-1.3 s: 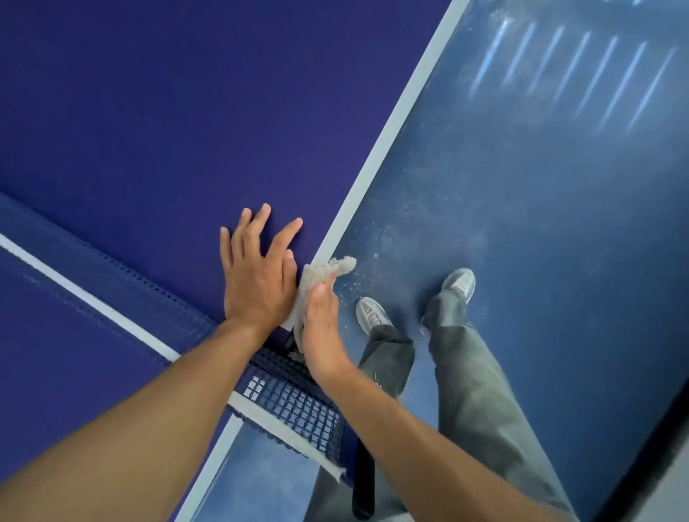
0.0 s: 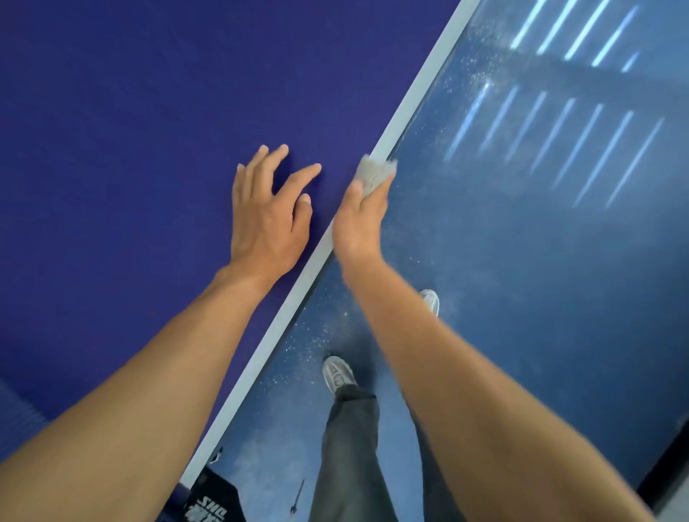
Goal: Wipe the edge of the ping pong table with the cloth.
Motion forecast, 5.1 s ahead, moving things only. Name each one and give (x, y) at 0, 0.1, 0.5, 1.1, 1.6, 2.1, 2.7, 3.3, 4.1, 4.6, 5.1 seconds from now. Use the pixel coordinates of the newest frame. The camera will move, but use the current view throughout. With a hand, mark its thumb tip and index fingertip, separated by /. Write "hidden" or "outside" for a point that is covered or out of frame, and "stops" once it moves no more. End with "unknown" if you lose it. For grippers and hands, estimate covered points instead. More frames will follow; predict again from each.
gray cleaning cloth: (372, 175) (414, 106) (384, 162) (440, 67) outside outside outside outside outside outside outside
left hand: (296, 193)/(307, 165) (319, 161)/(331, 134) (375, 49)/(387, 25) (373, 50)/(383, 24) (370, 53)/(383, 26) outside outside outside outside outside outside
right hand: (362, 183)/(396, 165) (399, 118)/(430, 107) (370, 167)/(407, 141) (430, 67)/(457, 46) outside outside outside outside outside outside unknown

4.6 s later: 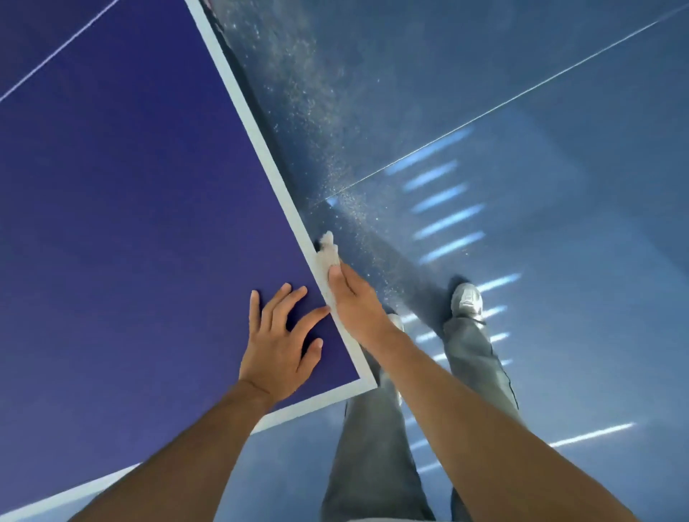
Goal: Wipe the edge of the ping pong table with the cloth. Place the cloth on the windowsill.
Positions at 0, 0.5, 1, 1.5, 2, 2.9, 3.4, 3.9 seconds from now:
gray cleaning cloth: (328, 258) (555, 226) hidden hidden hidden hidden hidden outside
left hand: (315, 332)/(319, 303) (510, 178)/(468, 140) unknown
right hand: (332, 264)/(317, 260) (668, 103)/(519, 147) unknown

